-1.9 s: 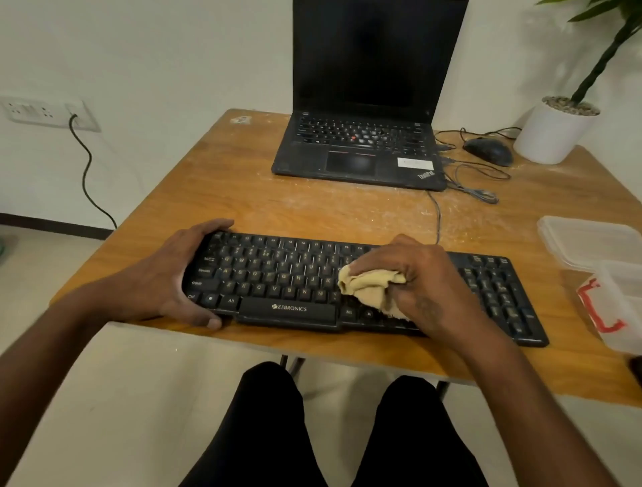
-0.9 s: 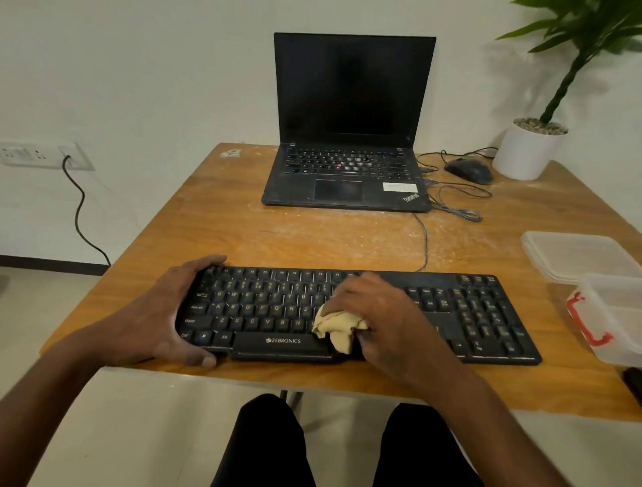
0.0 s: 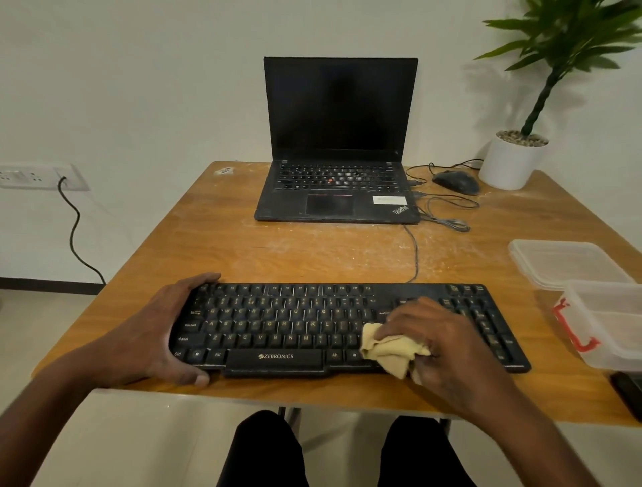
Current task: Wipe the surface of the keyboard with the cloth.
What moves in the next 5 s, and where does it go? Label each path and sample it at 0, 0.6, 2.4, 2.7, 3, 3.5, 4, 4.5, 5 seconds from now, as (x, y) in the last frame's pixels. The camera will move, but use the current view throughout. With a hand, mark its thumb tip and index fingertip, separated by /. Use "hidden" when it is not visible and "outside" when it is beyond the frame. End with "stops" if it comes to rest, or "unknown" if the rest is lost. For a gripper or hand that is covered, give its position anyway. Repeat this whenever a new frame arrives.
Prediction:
yellow cloth: (393, 350) (371, 349) (445, 354) (446, 352) (448, 351) (451, 348) (439, 335) (439, 328) (443, 307)
right hand: (404, 359)/(374, 340) (391, 352)/(358, 335) (444, 359)/(424, 339) unknown

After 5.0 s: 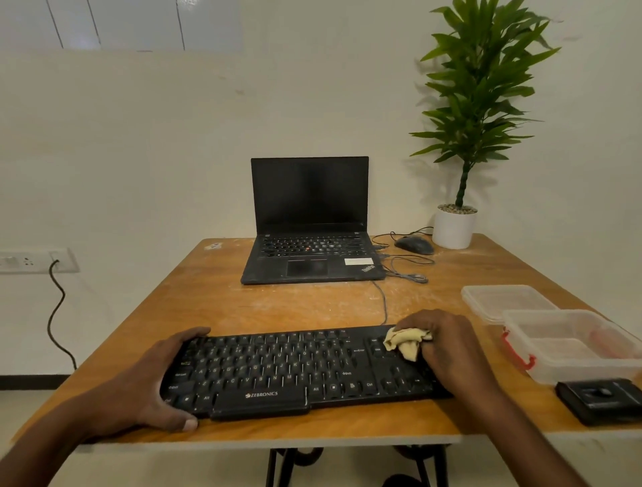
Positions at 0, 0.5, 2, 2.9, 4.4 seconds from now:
yellow cloth: (406, 340) (408, 327) (396, 326) (431, 327) (429, 335)
left hand: (189, 435)/(208, 325) (199, 420)/(216, 320) (204, 418)/(220, 319) (201, 418)/(219, 317) (208, 413)/(218, 319)
right hand: (421, 344)/(394, 329) (413, 333)/(395, 320) (403, 328)/(384, 316) (431, 333)/(416, 320) (445, 347)/(417, 331)

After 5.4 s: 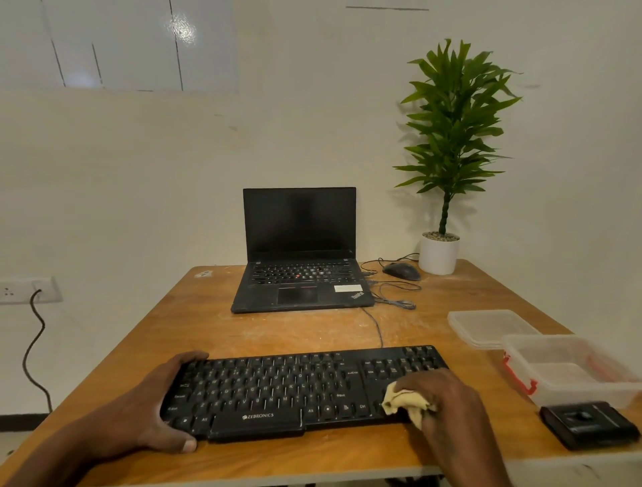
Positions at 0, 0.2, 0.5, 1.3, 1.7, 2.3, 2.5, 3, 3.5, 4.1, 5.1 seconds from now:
yellow cloth: (406, 403) (432, 400) (409, 401) (417, 399) (364, 409) (314, 419) (339, 408) (288, 417) (240, 427) (231, 416) (169, 411)
right hand: (404, 422)/(389, 393) (428, 420)/(418, 388) (409, 427)/(388, 389) (409, 417)/(404, 387) (372, 441)/(346, 400) (317, 423)/(293, 392) (337, 417)/(323, 389) (293, 416)/(275, 387) (257, 423)/(234, 387) (235, 415)/(221, 383) (184, 403)/(156, 396)

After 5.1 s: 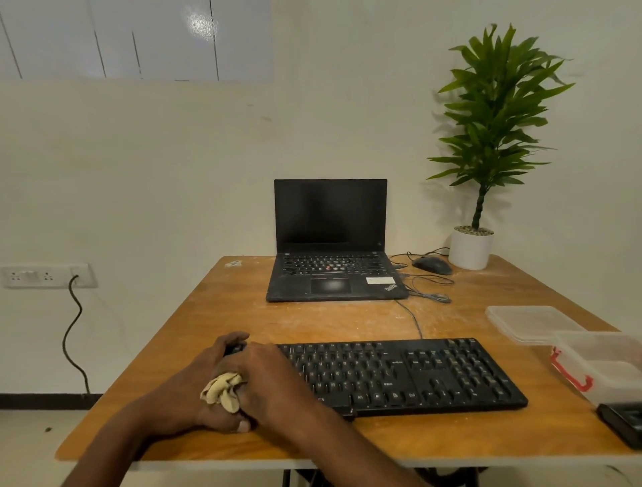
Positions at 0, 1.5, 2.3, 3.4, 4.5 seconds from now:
yellow cloth: (223, 391) (247, 350) (304, 346) (404, 344) (439, 340)
left hand: (249, 431)/(253, 331) (249, 430)/(245, 320) (247, 434)/(247, 325) (247, 435)/(251, 333) (247, 434)/(252, 334)
right hand: (236, 384)/(210, 376) (259, 351)/(241, 340) (313, 343)/(297, 336) (418, 345)/(393, 335) (453, 340)/(428, 328)

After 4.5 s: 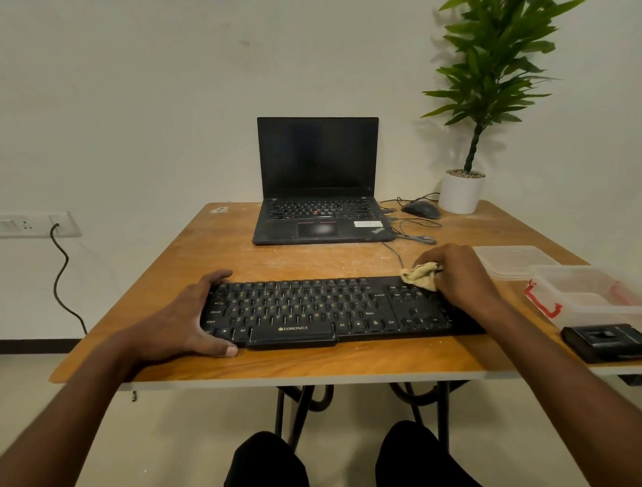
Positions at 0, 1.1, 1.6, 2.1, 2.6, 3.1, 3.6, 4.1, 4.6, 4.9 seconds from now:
yellow cloth: (421, 275) (418, 302) (436, 285) (403, 249) (448, 270) (453, 276) (455, 289) (455, 280) (437, 278) (448, 291)
left hand: (234, 358)/(237, 271) (240, 361)/(243, 277) (442, 336)/(431, 248) (400, 251)/(392, 239) (451, 284)/(443, 259) (458, 286)/(447, 263) (465, 303)/(458, 284) (458, 300)/(446, 266) (434, 285)/(424, 256) (453, 307)/(449, 292)
right hand: (435, 275)/(412, 265) (419, 308)/(405, 291) (425, 283)/(432, 249) (464, 337)/(462, 244) (460, 340)/(473, 245) (464, 342)/(473, 242) (464, 342)/(473, 241) (462, 340)/(472, 243) (461, 342)/(462, 249) (459, 342)/(452, 252)

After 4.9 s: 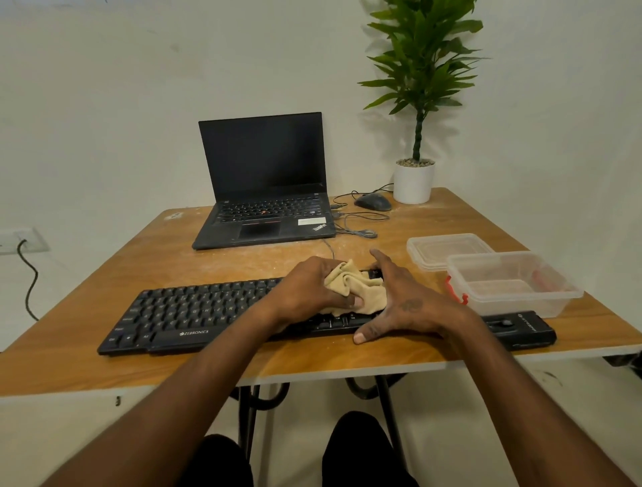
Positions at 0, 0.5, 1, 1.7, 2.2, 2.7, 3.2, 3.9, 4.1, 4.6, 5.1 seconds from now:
yellow cloth: (354, 288) (350, 293) (342, 271) (341, 286) (323, 264) (317, 287) (301, 320) (292, 311) (294, 284) (274, 319) (263, 291)
left hand: (357, 304)/(356, 289) (343, 315)/(349, 295) (331, 276)/(337, 266) (328, 293)/(335, 286) (306, 266)/(316, 258) (293, 286)/(304, 287) (282, 321)/(290, 317) (274, 314)/(283, 307) (272, 285)/(285, 278) (254, 318)/(263, 314) (242, 291)/(251, 290)
right hand: (355, 340)/(366, 248) (351, 341)/(365, 253) (350, 339)/(359, 263) (352, 337)/(361, 261) (352, 338)/(359, 262) stops

